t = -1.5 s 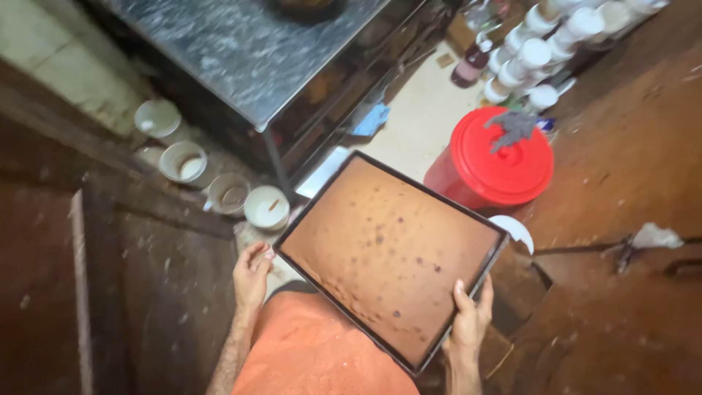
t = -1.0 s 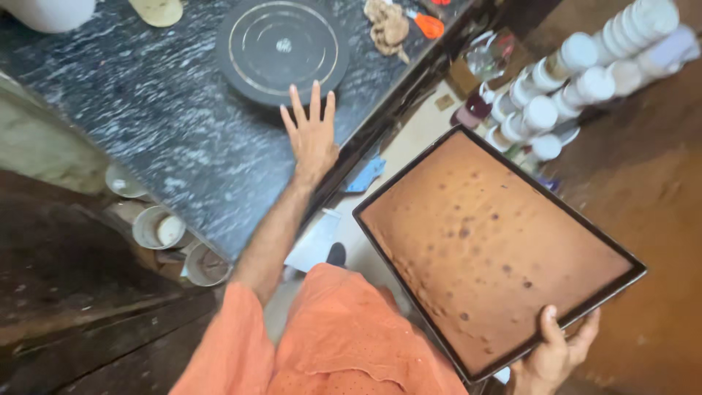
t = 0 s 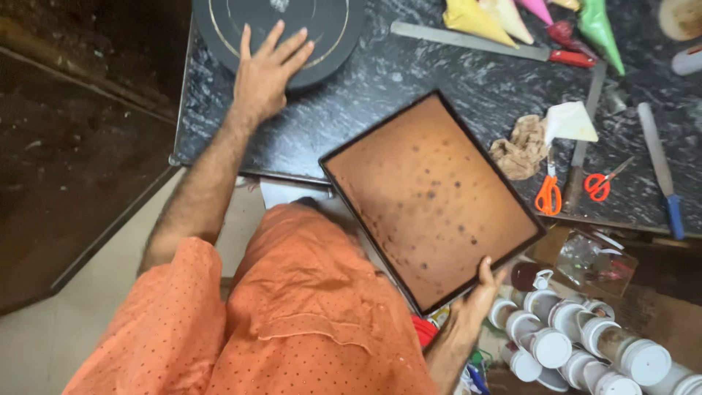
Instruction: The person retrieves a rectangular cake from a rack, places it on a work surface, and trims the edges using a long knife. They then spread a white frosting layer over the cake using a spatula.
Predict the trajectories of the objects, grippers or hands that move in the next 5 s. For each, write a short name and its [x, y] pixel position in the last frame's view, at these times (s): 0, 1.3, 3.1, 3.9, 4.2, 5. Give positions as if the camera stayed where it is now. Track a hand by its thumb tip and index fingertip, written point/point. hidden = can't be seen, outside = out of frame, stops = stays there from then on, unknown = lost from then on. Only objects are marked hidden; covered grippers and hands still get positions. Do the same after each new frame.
black rectangular baking tray: [432, 202] [347, 125] [354, 136] stops
rectangular sponge cake: [432, 202] [349, 124] [355, 135] stops
round dark cake turntable: [280, 16] [302, 24] stops
clear plastic scraper: [614, 104] [614, 104] [614, 104] [613, 103] [585, 98] hidden
small red-handled scissors: [603, 182] [603, 182] [603, 182] [603, 182] [603, 182] [620, 151]
left hand: [275, 81]/[309, 46] [390, 134]/[371, 97] [515, 13]/[469, 15] [588, 116]/[574, 104] [568, 98]/[561, 99] [525, 177]/[523, 147]
right hand: [483, 258]/[500, 248] [557, 110]/[600, 104] [653, 39]/[674, 17] [616, 105]/[624, 114] [605, 104]/[601, 110] [636, 160]/[640, 157]

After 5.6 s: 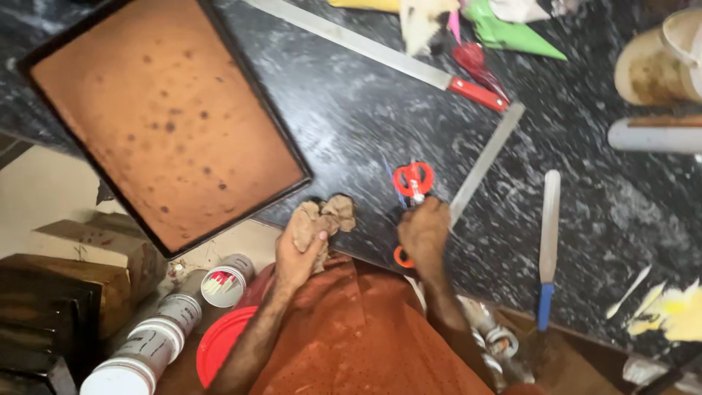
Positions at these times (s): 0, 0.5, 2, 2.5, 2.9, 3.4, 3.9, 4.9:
black rectangular baking tray: [167, 121] [167, 121] [167, 121] [196, 131] [183, 131] [373, 210] [337, 163] [381, 163]
rectangular sponge cake: [167, 121] [167, 121] [167, 121] [186, 133] [160, 141] hidden hidden hidden
crumpled brown cloth: [324, 219] [315, 213] [281, 92] hidden hidden hidden hidden outside
large orange-handled scissors: [406, 252] [445, 190] [422, 5] stops
small red-handled scissors: [414, 183] [387, 133] outside stops
left hand: [323, 230]/[309, 206] [314, 222]/[297, 197] [303, 279]/[303, 214] [122, 204]/[156, 199] [42, 176]/[44, 162] [259, 241]/[285, 192] [226, 169]/[234, 164] [289, 158]/[259, 157]
right hand: [414, 207]/[427, 201] [394, 155]/[402, 146] [303, 72]/[280, 60] [258, 160]/[288, 154] [320, 237]/[319, 221] [501, 289]/[465, 261] [419, 245]/[406, 233] [461, 221]/[458, 236]

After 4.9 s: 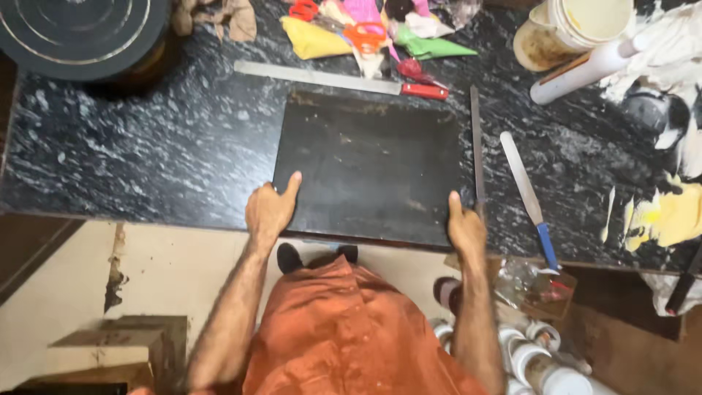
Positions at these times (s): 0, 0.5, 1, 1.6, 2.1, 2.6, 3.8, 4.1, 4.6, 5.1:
black rectangular baking tray: [371, 167] [373, 143] [142, 220] [107, 183] [124, 186] stops
brown baking paper sheet: hidden hidden [368, 159] [368, 159] [370, 163] [368, 163] [487, 188] [604, 237] [199, 211] [93, 191]
left hand: [299, 164]/[273, 177] [279, 158]/[256, 161] unknown
right hand: [450, 183]/[453, 204] [466, 184]/[465, 191] [274, 275]/[277, 276] [416, 212]/[442, 217] [435, 208]/[443, 213] [422, 220]/[428, 222] [555, 222]/[556, 209] [675, 257]/[679, 246] [267, 185]/[260, 173] [314, 94]/[314, 92]

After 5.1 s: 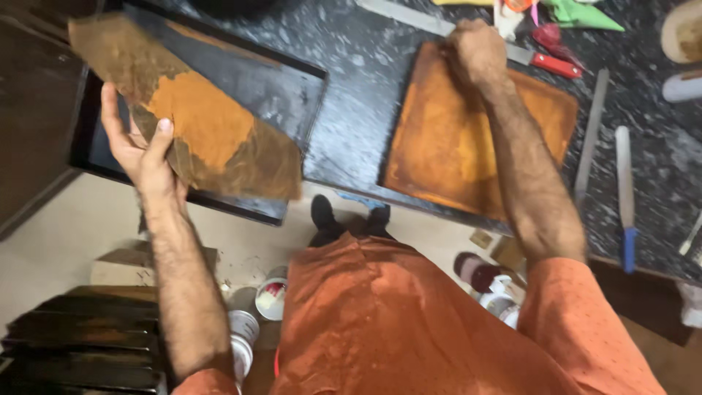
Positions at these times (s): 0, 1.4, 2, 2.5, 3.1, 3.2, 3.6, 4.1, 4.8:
rectangular sponge cake: [477, 134] [487, 135] [491, 137] [475, 139] [453, 156] stops
brown baking paper sheet: [192, 118] [222, 109] stops
square tan cake board: hidden hidden hidden hidden hidden hidden hidden [265, 168] [279, 333]
left hand: [168, 127]/[107, 92] [424, 139]/[398, 97] [426, 143]/[403, 103] [408, 156]/[375, 126] [274, 375]/[267, 375] [291, 375]/[286, 374] [339, 345]/[336, 344] [339, 329]/[335, 328] [290, 332]/[249, 338]
right hand: [444, 48]/[445, 45] [553, 173]/[567, 165] [552, 180]/[548, 173] [482, 157]/[503, 122] [321, 281]/[313, 274] [303, 250]/[297, 239] [252, 136]/[259, 116] [257, 173]/[247, 156] [324, 322]/[320, 309]

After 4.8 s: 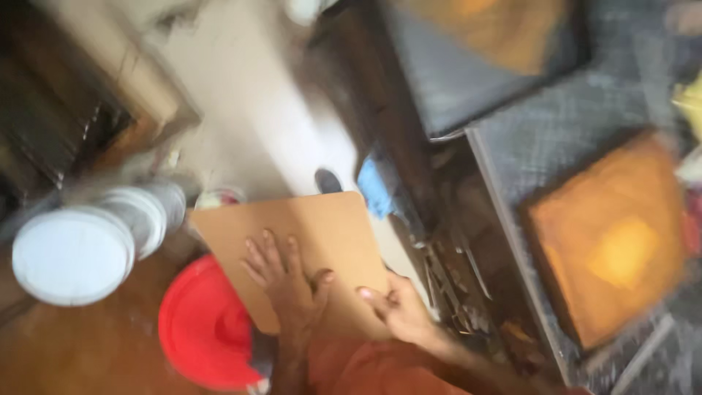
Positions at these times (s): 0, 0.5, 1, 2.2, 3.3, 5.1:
long red-handled knife: [692, 225] [692, 225] [692, 225] [691, 388] [593, 323] [590, 316]
square tan cake board: [307, 258] outside outside outside [696, 320] outside
left hand: [326, 267]/[280, 235] [584, 214]/[578, 174] [601, 190]/[611, 151] [625, 250]/[645, 171] [621, 246]/[626, 184] [639, 307]/[631, 297]
right hand: [364, 286]/[361, 269] [692, 352]/outside [677, 305]/[696, 306] outside [552, 365]/[553, 371] [571, 342]/[574, 348]

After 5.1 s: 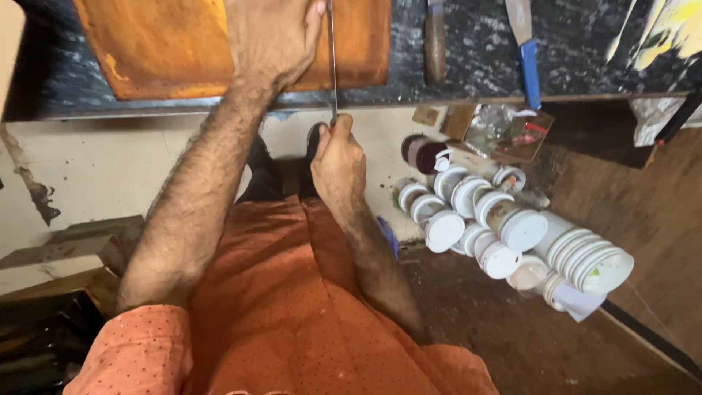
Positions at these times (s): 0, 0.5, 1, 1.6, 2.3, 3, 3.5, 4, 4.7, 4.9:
left hand: [316, 4]/outside [317, 3]/[309, 0] [316, 7]/outside [317, 5]/outside [318, 5]/outside [310, 11]/[297, 19] [315, 11]/[293, 23] [315, 11]/[292, 25] [316, 12]/[310, 7] [317, 15]/[311, 2]

